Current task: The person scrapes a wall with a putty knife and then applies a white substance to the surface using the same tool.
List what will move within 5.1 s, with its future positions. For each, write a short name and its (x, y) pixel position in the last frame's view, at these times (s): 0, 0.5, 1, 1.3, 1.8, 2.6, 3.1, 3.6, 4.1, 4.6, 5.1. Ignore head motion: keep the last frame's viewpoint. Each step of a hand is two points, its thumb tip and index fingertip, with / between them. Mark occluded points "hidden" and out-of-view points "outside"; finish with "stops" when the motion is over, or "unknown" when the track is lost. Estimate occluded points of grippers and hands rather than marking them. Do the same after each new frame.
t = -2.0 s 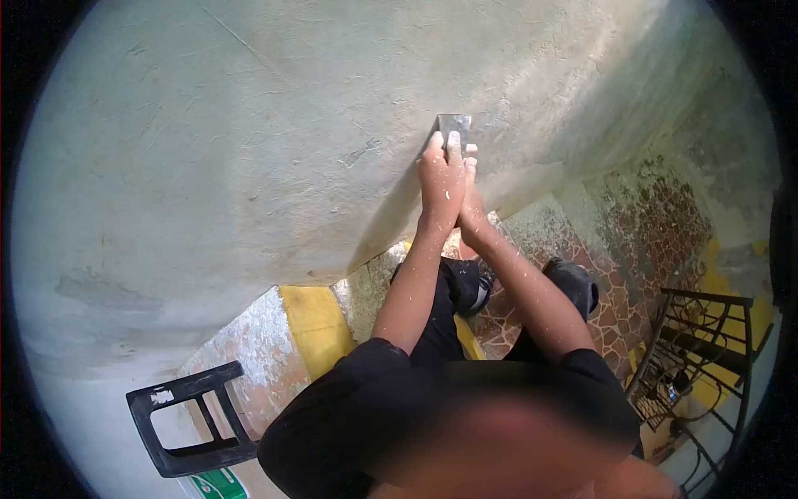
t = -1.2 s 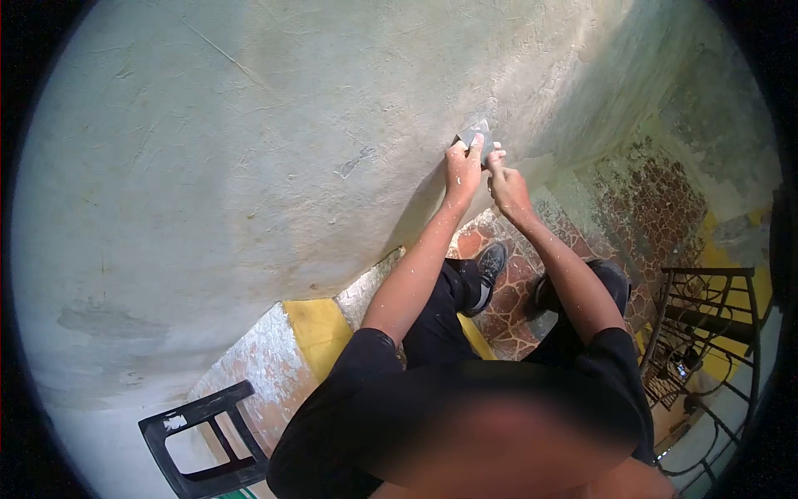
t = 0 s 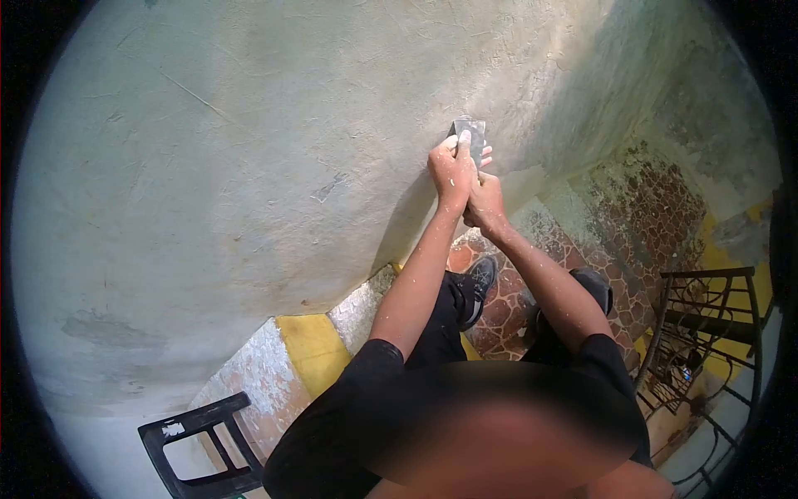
metal putty knife: (473, 142) (475, 126) (468, 146) (471, 146) (468, 142) (462, 139) (466, 110) (443, 134) (445, 128) (433, 146) (450, 95)
left hand: (466, 131)/(478, 138) (468, 116)/(480, 127) (461, 138)/(474, 142) (462, 143)/(470, 150) (459, 138)/(466, 147) (454, 125)/(463, 132) (462, 106)/(464, 124) (435, 128)/(435, 154) (431, 125)/(435, 123) (416, 132)/(419, 136) (438, 93)/(432, 96)
right hand: (468, 161)/(467, 189) (471, 144)/(456, 174) (469, 167)/(465, 192) (470, 162)/(485, 187) (465, 158)/(486, 188) (456, 152)/(455, 186) (442, 147)/(443, 155) (444, 154)/(449, 185) (447, 174)/(457, 120) (435, 192)/(443, 142) (454, 144)/(459, 92)

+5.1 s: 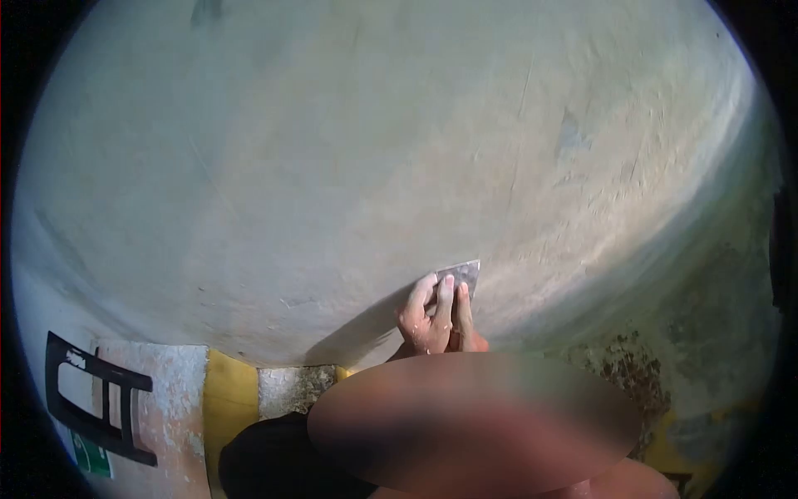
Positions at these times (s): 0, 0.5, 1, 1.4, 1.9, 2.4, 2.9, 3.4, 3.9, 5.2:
metal putty knife: (458, 283) (394, 111) (190, 23) (189, 24) (186, 4) (190, 37) (204, 65) (101, 186) (167, 42) outside
left hand: (446, 280)/(440, 277) (341, 18)/(345, 60) outside/(191, 5) outside/(196, 16) outside (170, 8)/(172, 39) (152, 12)/(156, 33) (62, 154)/(76, 180) (124, 9)/(135, 21) unknown
right hand: (437, 327)/(468, 285) (392, 227)/(386, 229) (169, 82)/(184, 169) (160, 52)/(181, 122) (165, 61)/(141, 140) (165, 105)/(153, 174) (222, 195)/(223, 204) (127, 247)/(137, 287) (155, 156)/(164, 183) (125, 39)/(113, 129)

